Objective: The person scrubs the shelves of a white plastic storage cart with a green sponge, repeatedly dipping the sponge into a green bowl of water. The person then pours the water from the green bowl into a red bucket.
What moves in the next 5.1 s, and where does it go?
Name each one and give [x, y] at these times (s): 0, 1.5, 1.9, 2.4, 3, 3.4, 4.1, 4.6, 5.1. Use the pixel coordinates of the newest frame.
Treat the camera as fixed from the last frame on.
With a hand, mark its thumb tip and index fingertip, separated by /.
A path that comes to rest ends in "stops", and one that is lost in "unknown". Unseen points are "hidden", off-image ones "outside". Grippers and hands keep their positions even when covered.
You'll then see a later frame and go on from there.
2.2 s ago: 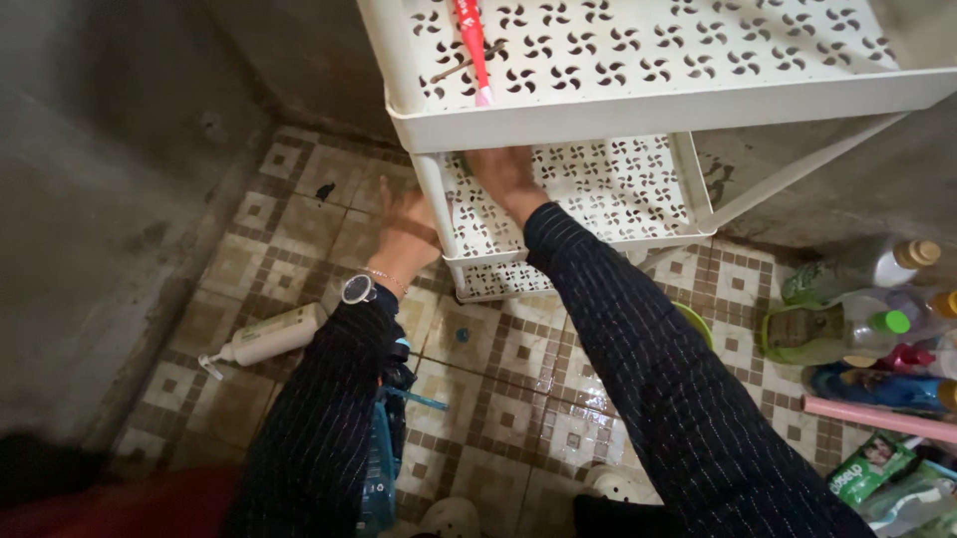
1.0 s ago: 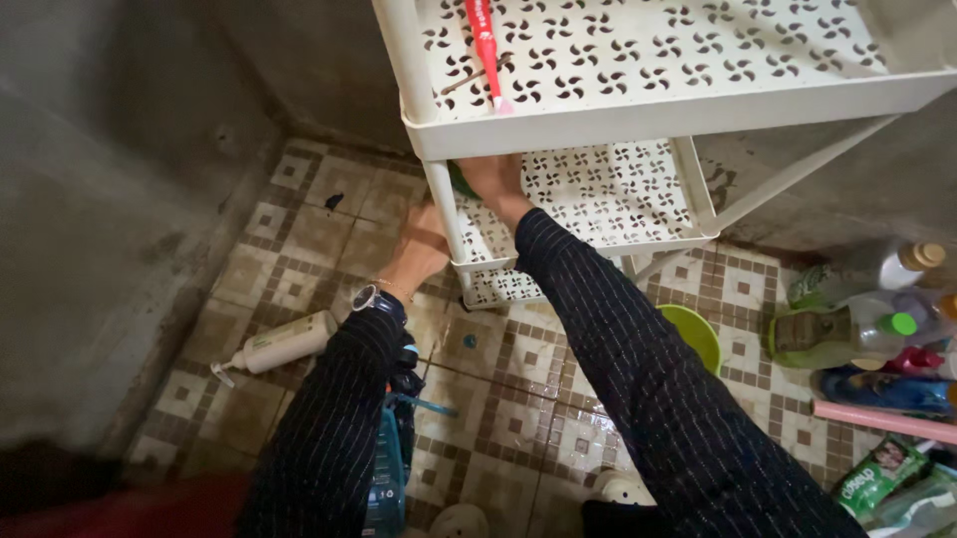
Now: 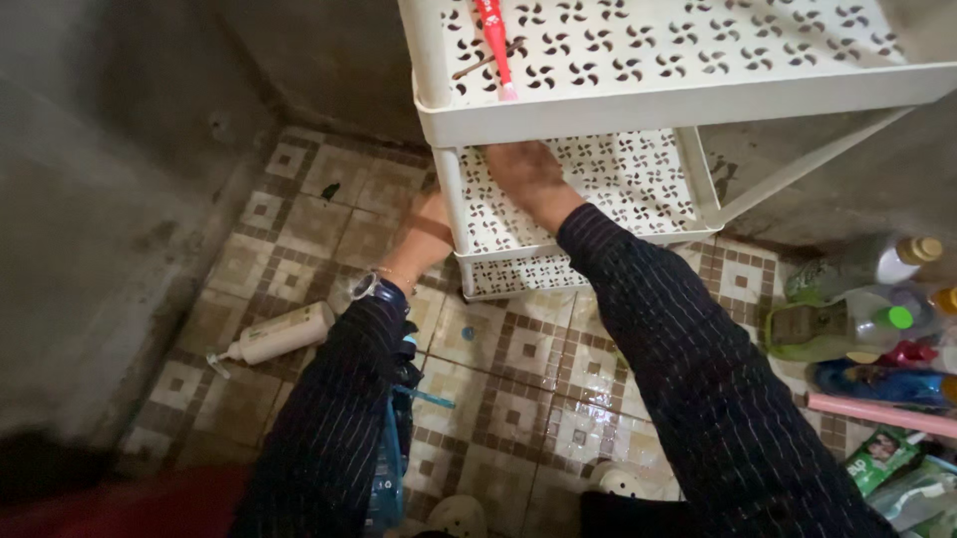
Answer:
green scouring sponge: hidden hidden [489, 157] hidden hidden hidden hidden hidden [521, 159]
left hand: [468, 216]/[464, 209] [482, 210]/[463, 169] [474, 221]/[471, 214] stops
right hand: [499, 155]/[487, 141] [542, 138]/[539, 115] [506, 157]/[490, 141] [604, 123]/[611, 106] [624, 134]/[625, 116] [619, 125]/[624, 108] [635, 117]/[641, 100] [604, 120]/[615, 112] [545, 172]/[528, 155]

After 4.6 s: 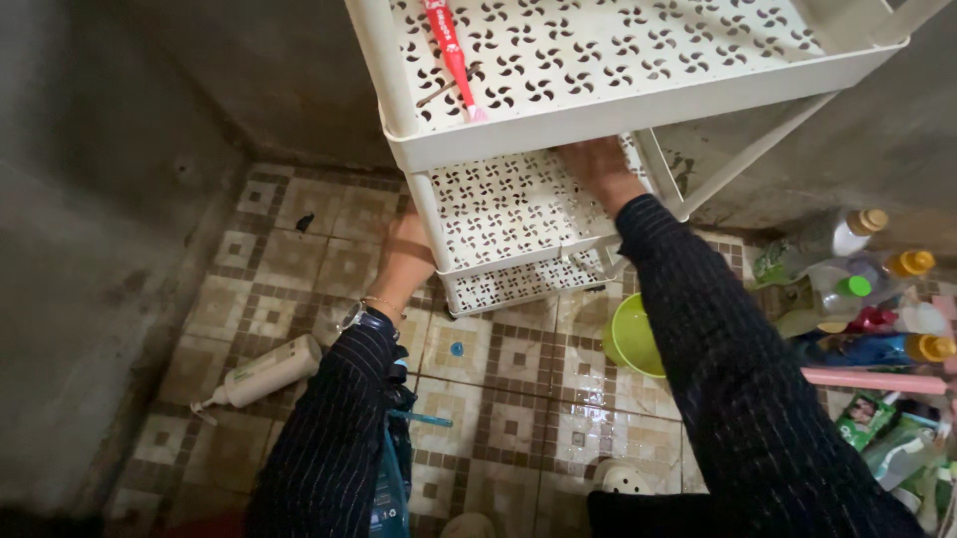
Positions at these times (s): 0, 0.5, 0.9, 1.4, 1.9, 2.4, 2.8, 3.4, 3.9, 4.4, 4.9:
green scouring sponge: hidden [490, 171] [533, 161] [474, 171] [460, 180] [463, 197] [471, 231] [472, 235] [468, 182] [458, 175] [456, 180]
left hand: [452, 231]/[442, 221] [450, 225]/[443, 224] [453, 221]/[444, 208] [450, 215]/[428, 177] [446, 221]/[425, 182] [442, 218]/[424, 179] [434, 211]/[426, 177] [435, 208]/[423, 179] [431, 206]/[424, 177] [442, 214]/[419, 179] [432, 210]/[421, 178]
right hand: [564, 127]/[574, 119] [515, 181]/[496, 166] [548, 174]/[547, 164] [495, 170]/[463, 156] [466, 149]/[436, 152] [492, 211]/[457, 189] [490, 243]/[449, 242] [476, 254]/[452, 243] [480, 214]/[454, 191] [473, 191]/[451, 162] [464, 189]/[436, 169]

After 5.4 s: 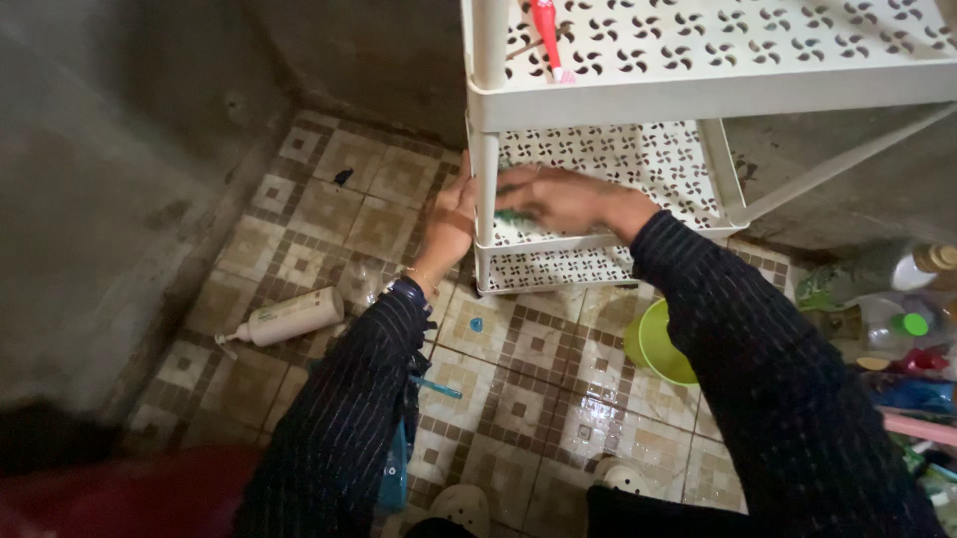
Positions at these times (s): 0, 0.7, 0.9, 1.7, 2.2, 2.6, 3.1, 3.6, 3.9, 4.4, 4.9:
green scouring sponge: [514, 211] [554, 217] [539, 227] [515, 207] [524, 154] [540, 172] [518, 223] [517, 220] [505, 180] [518, 224] [513, 213]
left hand: [473, 178]/[469, 154] [474, 179]/[468, 146] [473, 179]/[467, 150] [477, 175]/[473, 149] [477, 176]/[471, 140] [483, 210]/[483, 215] [478, 212]/[473, 214] [499, 215]/[463, 151] [494, 207]/[465, 153] stops
right hand: [519, 228]/[487, 217] [574, 231]/[567, 248] [554, 239]/[546, 252] [530, 225]/[502, 222] [536, 182]/[510, 165] [542, 192]/[528, 180] [532, 236]/[510, 231] [520, 231]/[498, 214] [504, 188]/[500, 175] [525, 233]/[496, 224] [523, 228]/[494, 229]

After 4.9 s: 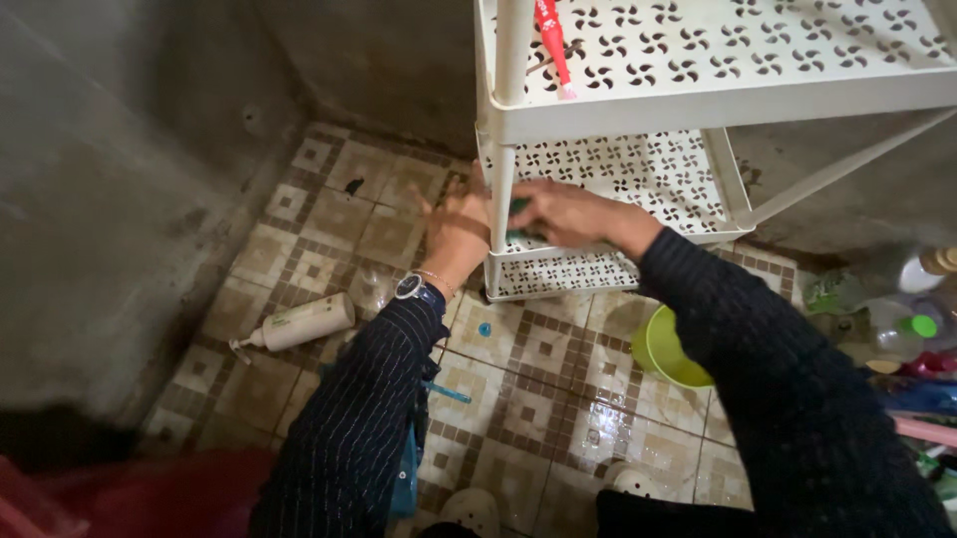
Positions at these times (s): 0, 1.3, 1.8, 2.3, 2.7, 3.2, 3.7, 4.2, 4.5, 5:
green scouring sponge: [522, 217] [570, 209] [604, 150] [598, 218] [590, 186] [605, 153] [646, 209] [580, 199] [636, 152] [629, 158]
left hand: [506, 210]/[472, 157] [506, 209]/[475, 153] [522, 281]/[524, 280] [583, 257]/[578, 250] stops
right hand: [532, 232]/[503, 232] [596, 219]/[548, 216] [617, 161]/[608, 123] [617, 234]/[592, 220] [608, 210]/[591, 196] [623, 156]/[619, 138] [666, 209]/[641, 214] [592, 215]/[571, 196] [656, 146]/[648, 127] [653, 160]/[637, 132]

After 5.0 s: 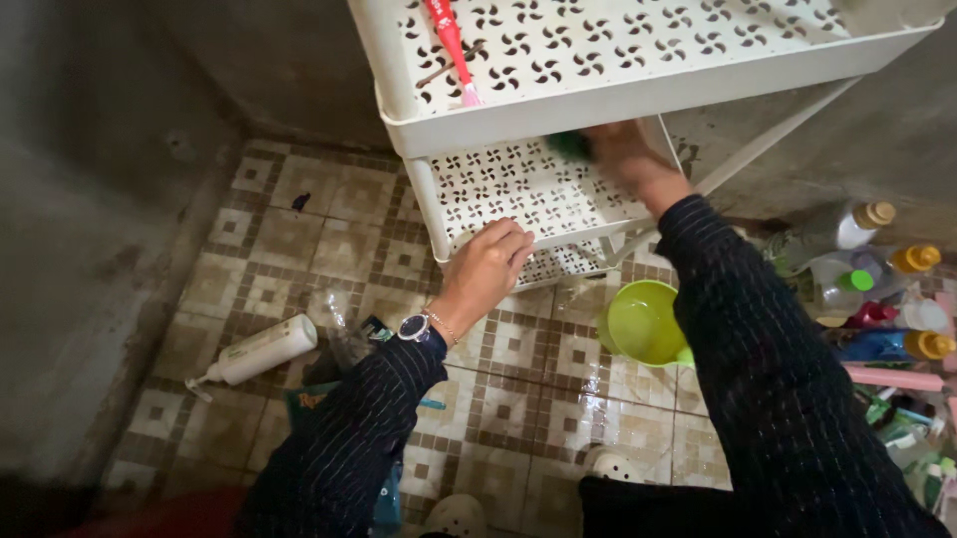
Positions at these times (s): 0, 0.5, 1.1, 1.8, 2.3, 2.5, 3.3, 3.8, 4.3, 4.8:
green scouring sponge: [570, 145] [499, 164] [631, 155] [658, 166] [652, 156] [646, 160] [671, 185] [595, 153] [602, 136] [586, 174]
left hand: [530, 248]/[529, 243] [530, 248]/[528, 242] [527, 248]/[529, 238] [506, 252]/[525, 234] [512, 249]/[528, 235] [508, 252]/[525, 232] [509, 251]/[526, 231] [514, 255]/[531, 235] [513, 252]/[530, 236] [507, 259]/[528, 235]
right hand: [592, 144]/[574, 118] [521, 185]/[503, 161] [607, 174]/[615, 174] [618, 179]/[631, 167] [609, 140]/[612, 116] [626, 183]/[636, 175] [626, 176]/[633, 174] [601, 172]/[576, 136] [624, 142]/[610, 104] [596, 187]/[585, 155]

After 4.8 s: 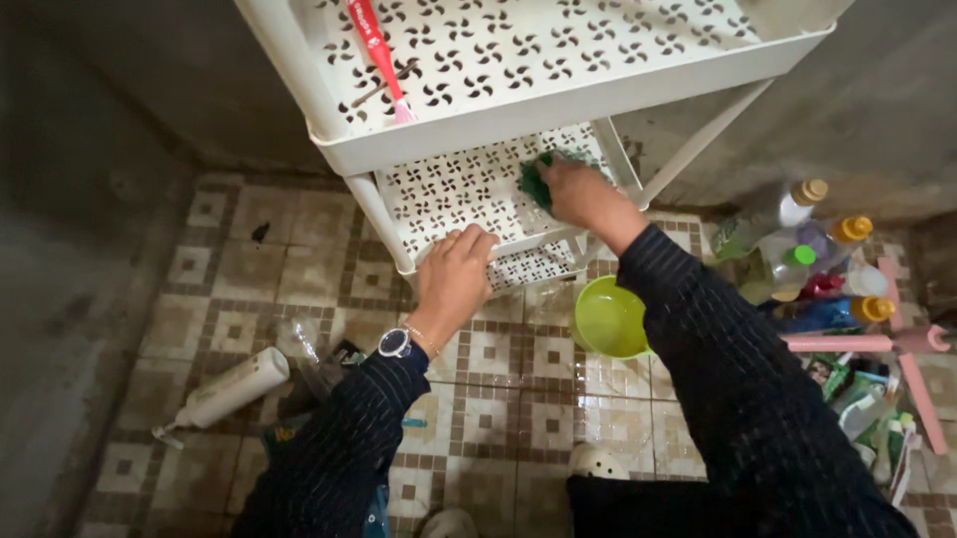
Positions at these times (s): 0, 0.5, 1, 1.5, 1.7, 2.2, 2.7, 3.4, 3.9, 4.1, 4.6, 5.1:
green scouring sponge: [543, 179] [538, 188] [525, 155] [568, 194] [570, 205] [587, 188] [596, 144] [591, 137] [634, 135] [633, 133] [597, 197] [563, 151]
right hand: [554, 190]/[540, 161] [549, 203]/[516, 186] [541, 150]/[530, 131] [588, 197]/[577, 203] [587, 211]/[562, 214] [594, 188]/[597, 186] [598, 180]/[598, 173] [601, 158]/[601, 140] [617, 183]/[611, 162] [594, 156]/[596, 135] [598, 195]/[591, 161] [576, 141]/[576, 115]

